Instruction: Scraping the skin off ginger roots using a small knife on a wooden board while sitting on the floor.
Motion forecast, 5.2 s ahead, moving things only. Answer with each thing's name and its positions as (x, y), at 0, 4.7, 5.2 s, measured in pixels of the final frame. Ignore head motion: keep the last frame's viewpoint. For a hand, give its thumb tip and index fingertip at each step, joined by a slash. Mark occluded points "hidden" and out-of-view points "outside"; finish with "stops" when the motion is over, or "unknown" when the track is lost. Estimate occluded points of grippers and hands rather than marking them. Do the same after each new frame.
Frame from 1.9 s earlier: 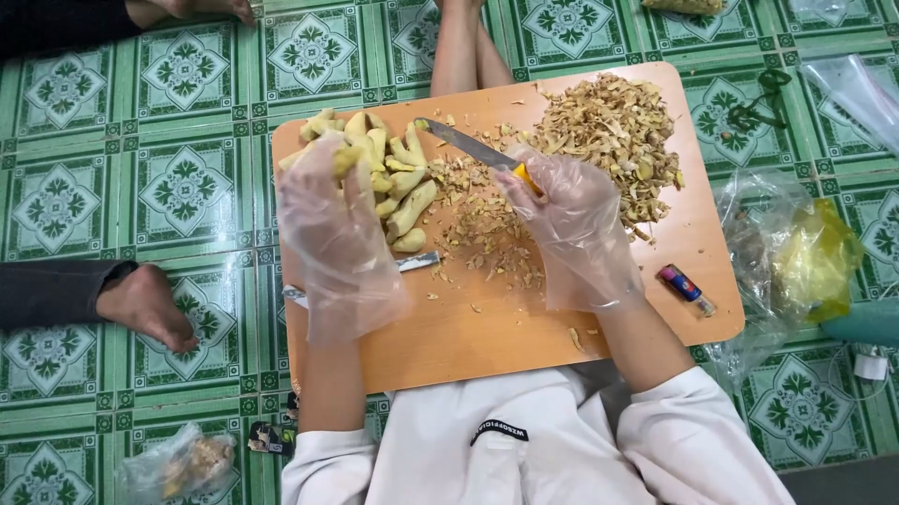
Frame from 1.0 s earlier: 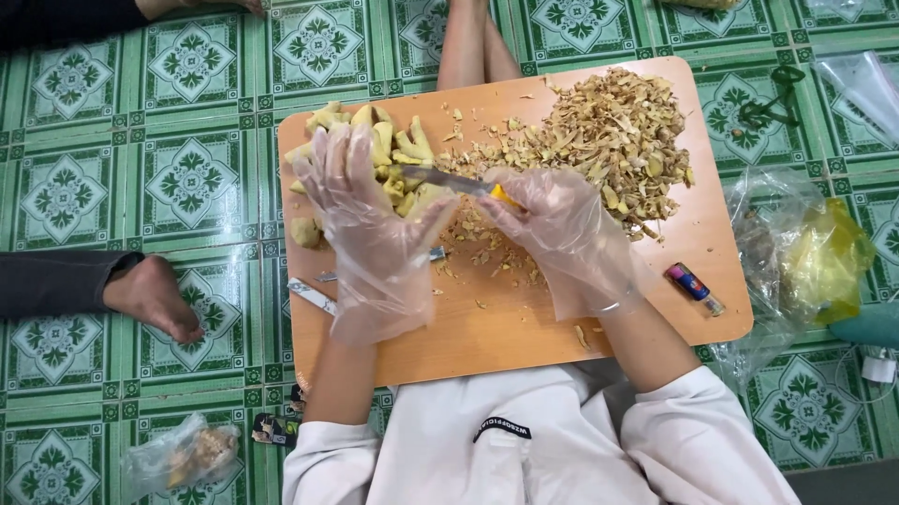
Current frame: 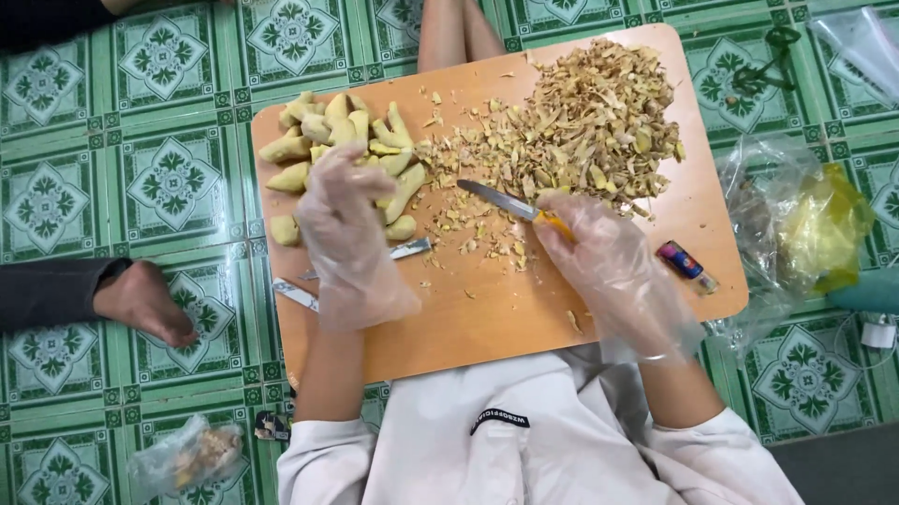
small knife with yellow handle: (531, 212) (460, 209) (460, 209)
right hand: (545, 226)/(542, 207) (738, 173)/(753, 168) (674, 205)/(687, 181)

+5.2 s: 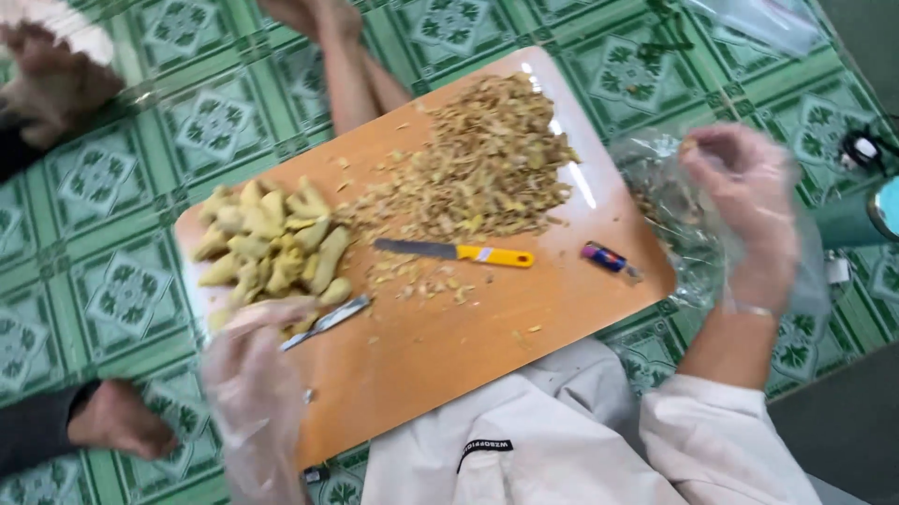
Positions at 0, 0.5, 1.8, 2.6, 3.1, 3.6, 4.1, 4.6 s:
small knife with yellow handle: (455, 251) hidden (508, 208) (451, 266) (460, 266) (479, 257) (443, 268) (437, 273)
small unpeeled ginger piece: (688, 146) (326, 296) (386, 265) (399, 265) (413, 268) (400, 287) (381, 291) (364, 305)
left hand: (278, 328)/(289, 310) (320, 333)/(298, 302) (384, 277)/(376, 254) (409, 283)/(394, 259) (430, 288)/(411, 263) (414, 312)/(401, 276) (396, 310)/(382, 278) (373, 322)/(369, 301)
right hand: (686, 178)/(695, 152) (338, 301)/(338, 275) (521, 244)/(510, 245) (430, 269)/(494, 285) (438, 264)/(505, 275) (464, 262)/(508, 259) (435, 278)/(484, 301) (416, 288)/(476, 309)

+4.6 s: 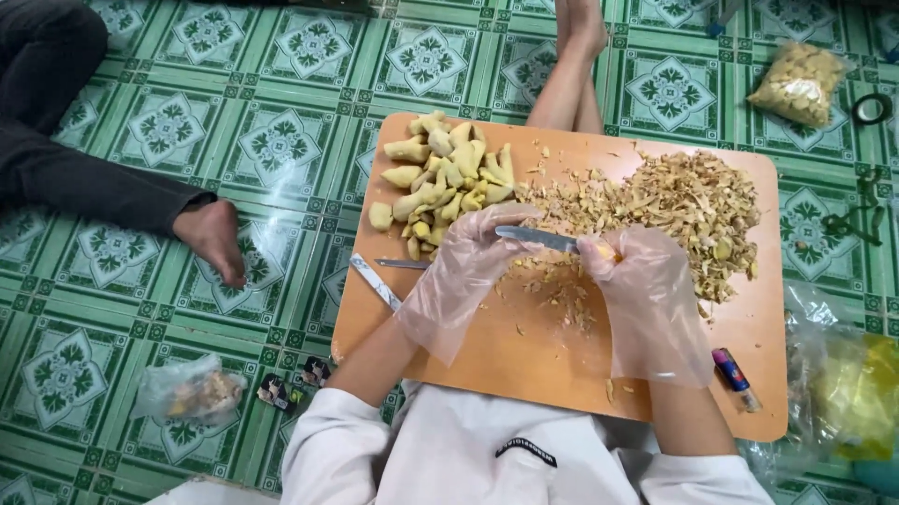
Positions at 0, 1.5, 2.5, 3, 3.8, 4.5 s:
small knife with yellow handle: (576, 244) (602, 218) (583, 244) (583, 256) stops
small unpeeled ginger piece: (528, 227) (532, 206) (532, 221) (528, 233) (531, 241) (526, 233)
left hand: (525, 246)/(536, 226) (536, 224)/(538, 199) (538, 234)/(532, 201) (534, 266)/(527, 222) (542, 272)/(532, 234) (529, 263)/(529, 226)
right hand: (577, 241)/(617, 287) (617, 225)/(616, 244) (586, 225)/(624, 284) (587, 243)/(635, 284) (604, 242)/(637, 289) (597, 243)/(631, 293)

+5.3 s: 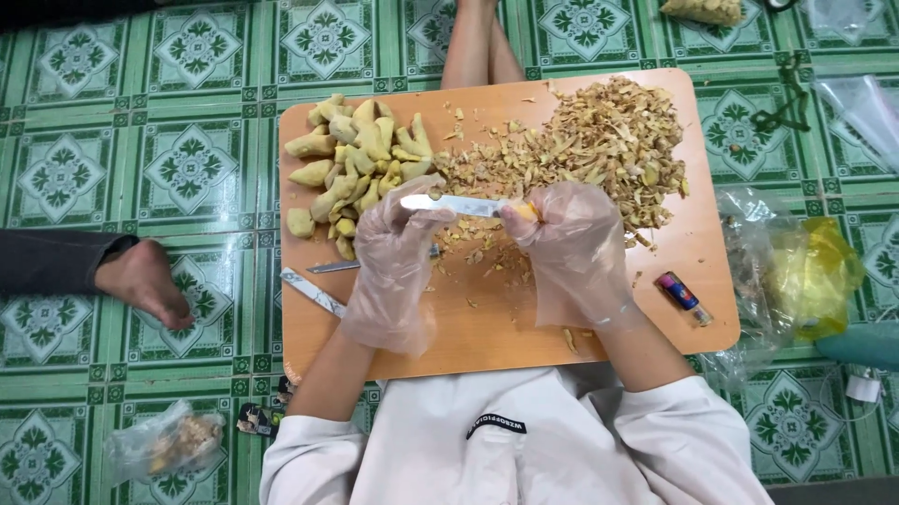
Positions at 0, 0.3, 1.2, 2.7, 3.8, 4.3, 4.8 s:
small knife with yellow handle: (499, 209) (494, 206) (533, 178) (497, 204) (496, 213) (493, 210) (504, 216)
left hand: (449, 220)/(446, 206) (455, 211)/(435, 216) (440, 205)/(436, 182) (459, 212)/(438, 187) (450, 209)/(437, 191) (430, 207)/(438, 200) (433, 218)/(428, 197)
right hand: (508, 197)/(552, 237) (497, 208)/(547, 224) (545, 154)/(569, 223) (518, 204)/(540, 234) (506, 197)/(543, 250) (503, 196)/(529, 234) (525, 208)/(530, 237)

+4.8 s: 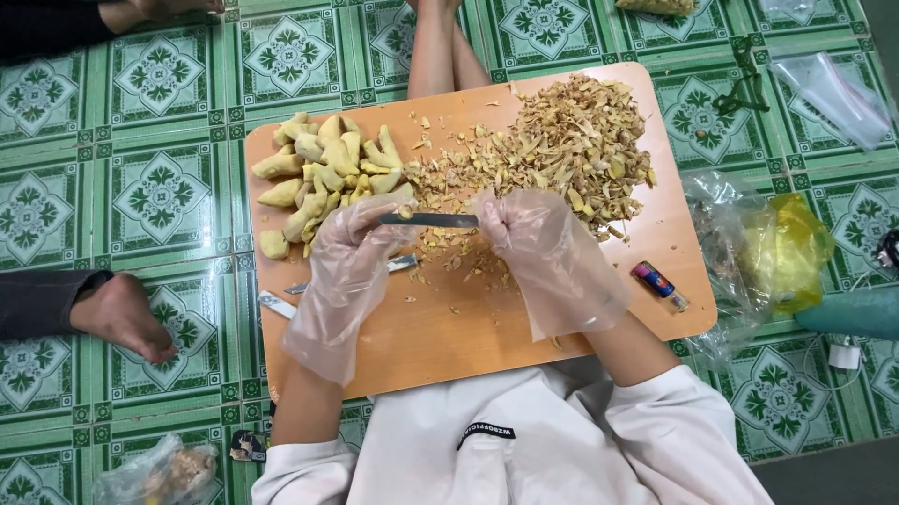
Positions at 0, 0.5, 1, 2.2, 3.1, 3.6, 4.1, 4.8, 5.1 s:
small knife with yellow handle: (476, 220) (474, 220) (497, 199) (472, 225) (467, 198) (464, 201) (473, 202) (467, 214) (468, 220)
small unpeeled ginger piece: (405, 213) (430, 214) (443, 224) (436, 211) (412, 208) (414, 201) (428, 226) (414, 220) (407, 204)
left hand: (404, 228)/(397, 208) (428, 231)/(432, 215) (448, 231)/(450, 210) (425, 207)/(442, 192) (394, 200)/(416, 175) (410, 203)/(421, 181) (422, 222)/(432, 199) (401, 198)/(423, 180) (398, 202)/(419, 179)
right hand: (496, 210)/(504, 239) (530, 214)/(513, 234) (503, 184)/(512, 222) (495, 215)/(516, 231) (463, 182)/(492, 227) (461, 185)/(495, 233) (466, 186)/(483, 223) (477, 196)/(492, 235) (479, 196)/(491, 231)

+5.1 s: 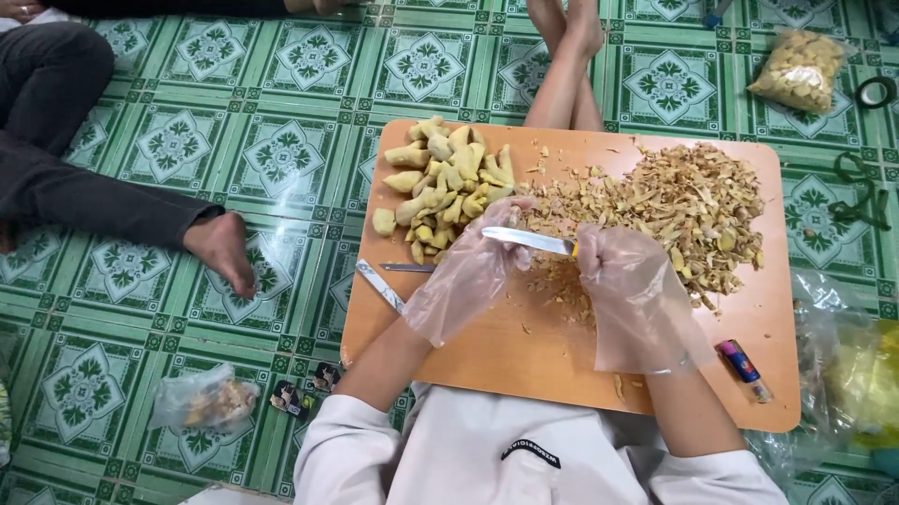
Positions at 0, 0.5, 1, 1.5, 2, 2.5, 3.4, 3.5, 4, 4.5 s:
small knife with yellow handle: (572, 248) (567, 247) (577, 251) (576, 251) (568, 240) (562, 242) (533, 243) (524, 251) (491, 293) (645, 197)
small unpeeled ginger piece: (513, 219) (512, 221) (509, 225) (518, 226) (511, 215) (509, 217) (569, 124) (566, 116) (575, 140) (514, 203)
left hand: (508, 214)/(529, 199) (507, 206)/(526, 197) (501, 205)/(523, 197) (506, 208)/(526, 203) (503, 199)/(526, 192) (497, 199)/(520, 191) (529, 79)/(573, 99) (528, 83)/(576, 92) (532, 105)/(584, 129) (519, 180)/(536, 198)
right hand: (590, 229)/(592, 265) (588, 227)/(604, 267) (602, 230)/(593, 242) (598, 227)/(605, 264) (595, 217)/(580, 236) (591, 229)/(597, 274) (516, 247)/(548, 282) (511, 260)/(539, 290) (497, 311)/(509, 322) (624, 183)/(615, 218)

